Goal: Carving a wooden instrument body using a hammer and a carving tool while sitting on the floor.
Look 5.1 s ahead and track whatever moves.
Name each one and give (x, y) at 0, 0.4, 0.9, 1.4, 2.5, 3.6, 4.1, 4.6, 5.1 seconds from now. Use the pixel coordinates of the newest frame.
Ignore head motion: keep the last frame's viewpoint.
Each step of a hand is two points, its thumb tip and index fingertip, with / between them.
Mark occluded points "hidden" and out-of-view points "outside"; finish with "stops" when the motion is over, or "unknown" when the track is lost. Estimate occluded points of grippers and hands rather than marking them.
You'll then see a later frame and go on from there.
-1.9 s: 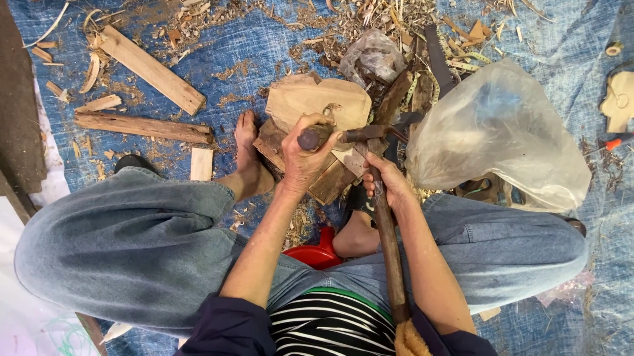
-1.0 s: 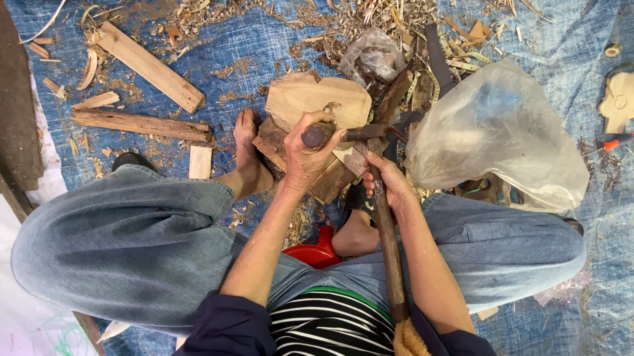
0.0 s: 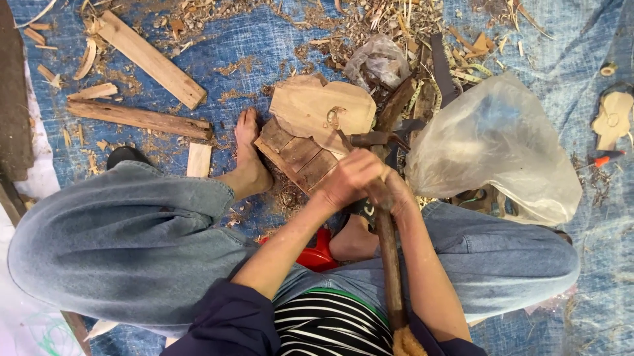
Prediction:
claw hammer with wooden handle: (384, 218) (384, 218) (386, 219) (385, 218) (575, 245) (454, 233) (437, 222) (391, 227) (390, 226)
wooden-handled chisel: (361, 170) (365, 175) (371, 177) (363, 170) (356, 129) (361, 135) (362, 135) (364, 148) (359, 190)
left hand: (392, 176)/(382, 176) (399, 194)/(386, 187) (401, 180)/(388, 185) (396, 172)/(381, 179) (385, 131)/(380, 127) (390, 137)/(378, 139) (390, 140)/(377, 138) (393, 150)/(384, 152) (385, 197)/(373, 202)
right hand: (372, 166)/(368, 169) (375, 168)/(369, 172) (411, 202)/(404, 205) (383, 170)/(377, 176) (536, 228)/(538, 218) (449, 200)/(462, 199) (396, 187)/(423, 172) (384, 167)/(382, 178) (377, 167)/(376, 179)

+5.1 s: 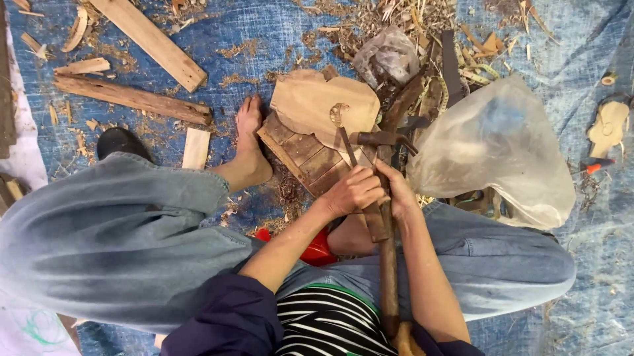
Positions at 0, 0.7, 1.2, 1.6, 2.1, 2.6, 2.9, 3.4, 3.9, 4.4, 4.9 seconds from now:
wooden-handled chisel: (361, 183) (345, 182) (326, 149) (344, 142) (363, 176) (373, 179) (367, 177) (369, 172) (374, 172) stops
left hand: (387, 191)/(374, 195) (358, 197)/(351, 198) (355, 139)/(353, 144) (376, 141)/(368, 125) (392, 189)/(378, 189) (407, 191)/(392, 191) (396, 184)/(383, 182) (397, 191)/(385, 182) (394, 204)/(392, 177) (396, 201)/(389, 177) (403, 178)/(390, 173)
right hand: (377, 161)/(375, 172) (380, 162)/(376, 173) (379, 160)/(374, 172) (376, 161)/(372, 171) (378, 161)/(371, 169) (376, 165)/(367, 171) (377, 170)/(369, 176) (408, 198)/(401, 203) (415, 210)/(409, 214) (415, 213)/(411, 219) (373, 171)/(372, 180)

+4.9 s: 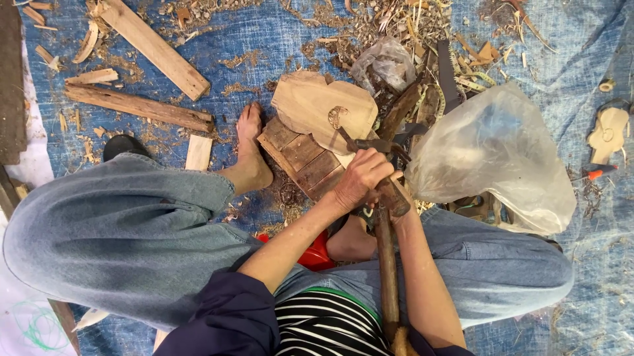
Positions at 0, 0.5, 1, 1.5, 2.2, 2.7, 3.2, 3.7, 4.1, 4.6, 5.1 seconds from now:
claw hammer with wooden handle: (384, 223) (409, 227) (562, 236) (525, 238) (462, 239) (465, 227) (491, 226) (446, 212) (393, 214) (397, 217) (394, 223)
wooden-handled chisel: (371, 171) (368, 146) (360, 133) (360, 144) (366, 131) (361, 129) (355, 130) (363, 126) (385, 158) (368, 179) (357, 142)
left hand: (400, 181)/(387, 176) (391, 141)/(378, 149) (385, 130)/(374, 136) (382, 146)/(375, 148) (388, 136)/(379, 136) (388, 131)/(378, 133) (384, 131)/(375, 133) (386, 130)/(377, 130) (400, 162)/(398, 154) (393, 179)/(378, 184) (384, 140)/(372, 142)
right hand: (371, 175)/(370, 184) (415, 172)/(411, 185) (518, 224)/(519, 209) (499, 217)/(511, 204) (427, 197)/(439, 189) (441, 185)/(454, 180) (463, 212)/(464, 228) (432, 174)/(435, 193) (381, 168)/(385, 177) (385, 168)/(387, 166) (392, 166)/(388, 180)

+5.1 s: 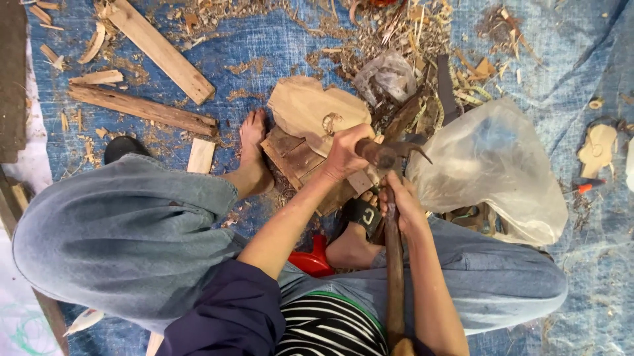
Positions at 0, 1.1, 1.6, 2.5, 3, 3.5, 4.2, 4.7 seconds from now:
claw hammer with wooden handle: (393, 225) (441, 212) (383, 220) (384, 222) (384, 225) (386, 232) stops
wooden-handled chisel: (359, 146) (349, 133) (371, 159) (274, 104) (261, 98) (257, 104) (270, 110) (265, 114)
pale wooden instrument body with crescent hole: (317, 113) (317, 113) (317, 113) (317, 113) (314, 117) (319, 113) (374, 122) (380, 132)
left hand: (384, 145)/(373, 146) (366, 138)/(360, 136) (384, 161)/(383, 155) (299, 95)/(296, 90) (280, 93)/(273, 98) (276, 102)/(271, 98) (299, 94)/(292, 82) (301, 105)/(295, 87)
right hand: (391, 171)/(387, 184) (418, 172)/(423, 186) (375, 168)/(373, 178) (374, 166)/(371, 179) (383, 165)/(374, 177) (389, 182)/(389, 188) (411, 181)/(408, 146) (408, 190)/(410, 163)

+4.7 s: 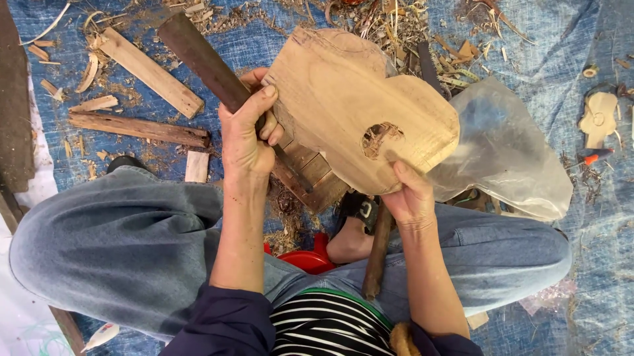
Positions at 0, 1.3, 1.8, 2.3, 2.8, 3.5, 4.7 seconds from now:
wooden-handled chisel: (238, 101) (237, 105) (232, 108) (207, 101) (252, 87) (368, 134) (373, 124)
pale wooden instrument body with crescent hole: (359, 111) (357, 109) (348, 82) (322, 111) (320, 111) (310, 108) (314, 112)
left hand: (271, 88)/(265, 72) (262, 93)/(258, 77) (251, 90)/(240, 73) (214, 79)/(212, 83) (269, 81)/(262, 74) (364, 142)/(362, 117) (288, 138)/(271, 123)
right hand: (399, 170)/(400, 143) (412, 158)/(406, 137) (411, 120)/(414, 101) (360, 104)/(367, 94) (359, 110)/(368, 93) (357, 142)/(364, 123) (373, 133)/(388, 121)

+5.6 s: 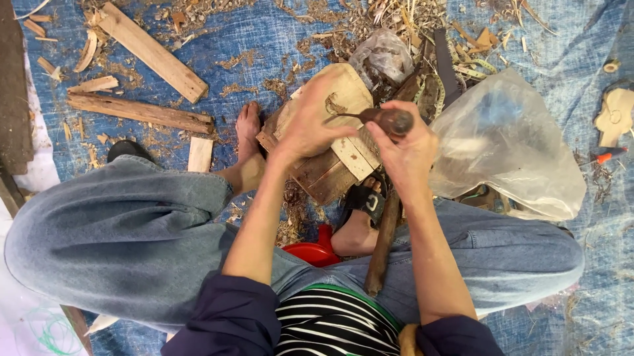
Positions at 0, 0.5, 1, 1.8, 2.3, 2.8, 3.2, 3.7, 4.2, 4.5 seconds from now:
claw hammer with wooden handle: (388, 218) (388, 218) (399, 213) (473, 250) (459, 231) (454, 217) (454, 205) (432, 209) (388, 214) (388, 213)
wooden-handled chisel: (372, 118) (365, 92) (360, 84) (361, 102) (363, 102) (360, 104) (362, 98) (353, 108) (360, 133) (363, 177)
left hand: (368, 131)/(348, 70) (401, 88)/(383, 89) (392, 78)/(381, 78) (398, 104)/(391, 98) (393, 103)/(397, 88) (390, 104)/(392, 92) (391, 101)/(389, 89) (390, 103)/(385, 91) (378, 142)/(384, 132) (392, 186)/(381, 188)
right hand: (370, 123)/(383, 107) (401, 150)/(425, 136) (406, 153)/(409, 158) (411, 144)/(427, 147) (411, 145)/(426, 105) (411, 142)/(422, 139) (399, 158)/(408, 142) (389, 140)/(407, 124) (378, 149)/(379, 160) (374, 151)/(373, 155)

